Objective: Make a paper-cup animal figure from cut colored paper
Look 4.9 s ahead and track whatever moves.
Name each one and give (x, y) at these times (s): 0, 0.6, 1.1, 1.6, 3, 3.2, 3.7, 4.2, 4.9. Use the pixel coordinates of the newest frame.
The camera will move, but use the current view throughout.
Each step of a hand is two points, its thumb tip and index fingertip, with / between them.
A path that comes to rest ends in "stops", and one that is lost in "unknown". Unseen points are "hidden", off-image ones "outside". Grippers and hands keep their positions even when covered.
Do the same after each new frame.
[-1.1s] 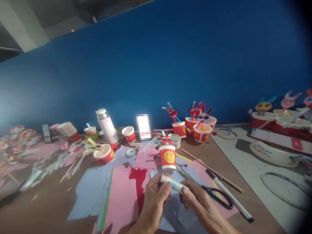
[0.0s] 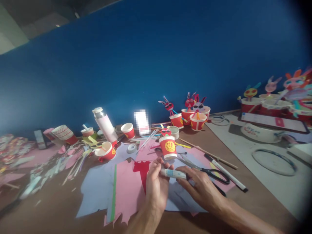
white glue stick: (174, 174) (175, 171) (177, 175) (140, 165) (139, 162) stops
small pink paper paw cutout: hidden hidden hidden (166, 172) hidden hidden (184, 171) (184, 169) (178, 168)
left hand: (161, 163)/(161, 162) (162, 163)/(161, 162) (165, 166)/(168, 166) (136, 155)/(138, 153) (162, 167)/(167, 169) (177, 167)/(182, 173) (183, 167)/(185, 174) (177, 167)/(179, 173) (177, 168)/(177, 173)
right hand: (179, 178)/(175, 175) (180, 175)/(177, 171) (180, 179)/(175, 174) (182, 177)/(178, 178) (185, 157)/(186, 160) (189, 161)/(188, 163) (197, 175)/(187, 173) (193, 173)/(185, 171) (188, 164)/(185, 166)

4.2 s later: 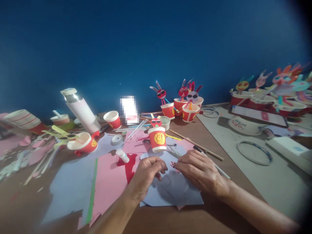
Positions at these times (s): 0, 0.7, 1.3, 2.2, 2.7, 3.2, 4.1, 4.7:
small pink paper paw cutout: (173, 165) (167, 164) (170, 164) (174, 157) (173, 161) (174, 158) (141, 136) (142, 137)
left hand: (166, 164)/(168, 170) (166, 164)/(166, 170) (167, 164)/(168, 169) (154, 139)/(154, 140) (159, 139)/(151, 138) unknown
right hand: (184, 169)/(175, 168) (179, 160)/(175, 161) (173, 164)/(174, 170) (176, 156)/(174, 162) (176, 158)/(175, 166) (177, 154)/(177, 162) (142, 131)/(145, 132) (141, 134)/(144, 133)

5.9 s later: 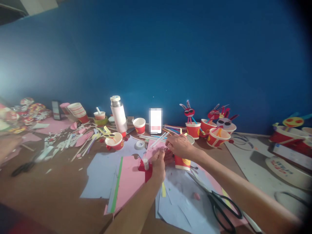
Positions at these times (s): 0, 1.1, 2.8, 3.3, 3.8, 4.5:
red paper-cup rabbit with yellow ears: (183, 160) (182, 158) (175, 155) (176, 157) (172, 153) (178, 155)
small pink paper paw cutout: (166, 150) (164, 151) (156, 152) (157, 153) (153, 152) hidden
left hand: (165, 148)/(167, 150) (164, 150)/(166, 151) (178, 155)/(176, 150) (177, 157)/(176, 151) (175, 154)/(174, 146) (180, 159)/(178, 148)
right hand: (168, 144)/(168, 146) (183, 153)/(181, 146) unknown

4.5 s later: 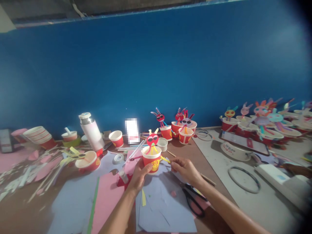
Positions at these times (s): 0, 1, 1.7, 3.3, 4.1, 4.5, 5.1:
red paper-cup rabbit with yellow ears: (152, 160) (155, 162) (155, 164) (157, 165) (158, 160) (157, 159) (154, 158)
left hand: (152, 164)/(151, 153) (159, 168)/(155, 157) (160, 169)/(158, 157) (151, 172)/(149, 173) (171, 166)/(174, 168) (170, 166)/(173, 168) (167, 163)/(170, 163)
right hand: (171, 163)/(168, 166) (176, 164)/(174, 164) (175, 162)/(171, 161) (171, 168)/(169, 169) (175, 167)/(173, 166) (178, 166)/(177, 164) (195, 202)/(193, 196)

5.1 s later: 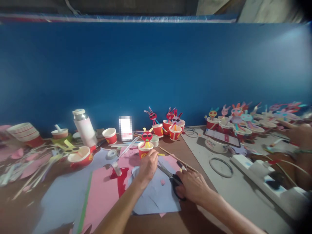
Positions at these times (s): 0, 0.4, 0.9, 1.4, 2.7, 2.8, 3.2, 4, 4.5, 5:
red paper-cup rabbit with yellow ears: (146, 151) (139, 152) (139, 151) (140, 152) (140, 153) (141, 152) stops
black-handled scissors: (172, 177) (179, 170) (164, 173) (159, 169) (176, 182) (176, 181) (172, 186) stops
small pink paper paw cutout: (162, 182) (162, 182) (162, 182) (162, 182) (162, 182) (162, 182) (162, 182) (162, 165) (159, 155) (159, 155)
left hand: (157, 156)/(160, 155) (152, 154)/(155, 152) (152, 152)/(154, 151) (153, 153)/(156, 153) (153, 155)/(156, 152) (154, 156)/(156, 153) stops
right hand: (181, 187)/(179, 182) (187, 178)/(180, 175) (170, 175)/(171, 177) (163, 168)/(165, 171) (191, 186)/(181, 177) (191, 185)/(182, 178) (171, 182)/(169, 180) (163, 166)/(161, 168) (158, 155)/(162, 161) (158, 155)/(163, 161)

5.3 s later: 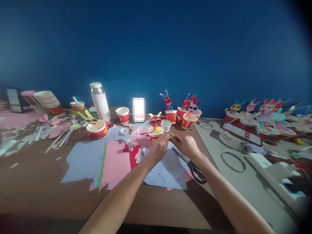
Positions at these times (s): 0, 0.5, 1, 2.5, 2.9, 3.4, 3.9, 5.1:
red paper-cup rabbit with yellow ears: (156, 135) (156, 135) (159, 135) (157, 135) (157, 136) (160, 135) (164, 133) hidden
left hand: (168, 140)/(172, 138) (169, 140)/(173, 137) (171, 145)/(174, 144) (170, 140)/(168, 142) (170, 140)/(170, 142) (171, 141)/(172, 141) (165, 136)/(167, 137) unknown
right hand: (171, 139)/(175, 144) (171, 138)/(171, 137) (174, 138)/(173, 133) (172, 140)/(170, 143) (172, 141)/(171, 143) (174, 140)/(173, 143) (177, 139)/(175, 142) (174, 138)/(171, 142)

